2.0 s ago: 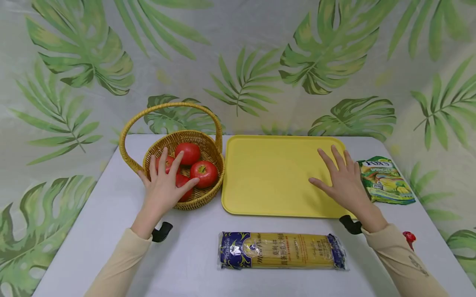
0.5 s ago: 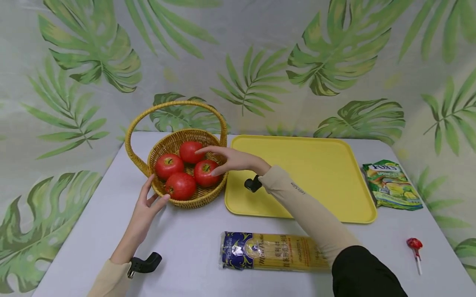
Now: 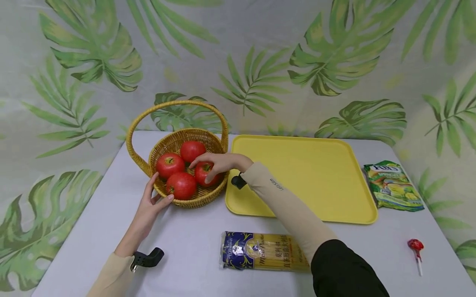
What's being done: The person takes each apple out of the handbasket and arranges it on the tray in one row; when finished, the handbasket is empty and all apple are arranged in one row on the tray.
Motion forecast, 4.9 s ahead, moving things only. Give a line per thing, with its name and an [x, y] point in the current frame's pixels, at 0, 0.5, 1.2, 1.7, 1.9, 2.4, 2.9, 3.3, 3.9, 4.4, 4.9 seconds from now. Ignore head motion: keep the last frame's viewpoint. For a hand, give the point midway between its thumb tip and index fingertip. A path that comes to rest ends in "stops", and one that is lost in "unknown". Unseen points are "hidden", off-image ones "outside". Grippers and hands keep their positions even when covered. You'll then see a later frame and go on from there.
red apple: [207, 174] [206, 176] [207, 161] [236, 154] [249, 151] [255, 154] [247, 162] stops
red apple: [181, 186] [181, 186] [181, 186] [181, 186] [181, 186] [181, 186] [181, 186] [181, 186] [181, 186] [181, 186] [197, 182]
right hand: [202, 175] [205, 177] [206, 160] [234, 150] [247, 148] [254, 150] [245, 159] [246, 160] [241, 147] [208, 161] [196, 178]

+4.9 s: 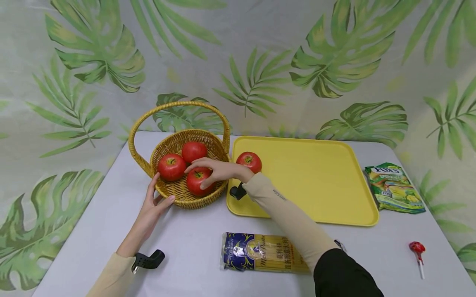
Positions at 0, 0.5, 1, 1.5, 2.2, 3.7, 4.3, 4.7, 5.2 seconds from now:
red apple: [200, 181] [199, 182] [199, 173] [222, 159] [278, 153] [280, 168] stops
right hand: [198, 179] [199, 184] [198, 173] [220, 157] [275, 150] [279, 162] [251, 152] [215, 150] [200, 140]

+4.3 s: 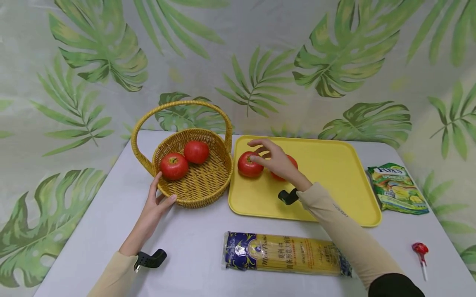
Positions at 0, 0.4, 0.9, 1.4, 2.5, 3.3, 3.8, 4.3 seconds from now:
red apple: [196, 152] [196, 152] [196, 152] [195, 152] [193, 151] [211, 156] [247, 153] [289, 149]
right hand: [253, 152] [218, 149] [202, 139] [196, 142] [193, 147] [211, 153] [247, 150] [290, 146]

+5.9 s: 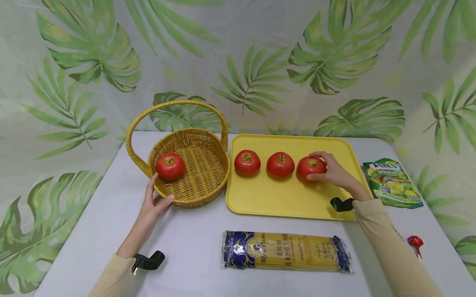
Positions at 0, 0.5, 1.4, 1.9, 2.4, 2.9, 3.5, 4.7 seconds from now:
red apple: [170, 167] [170, 167] [170, 167] [170, 167] [168, 167] [167, 167] [177, 160] [245, 154]
right hand: [311, 164] [285, 150] [195, 155] [178, 152] [171, 161] [171, 163] [177, 154] [246, 147]

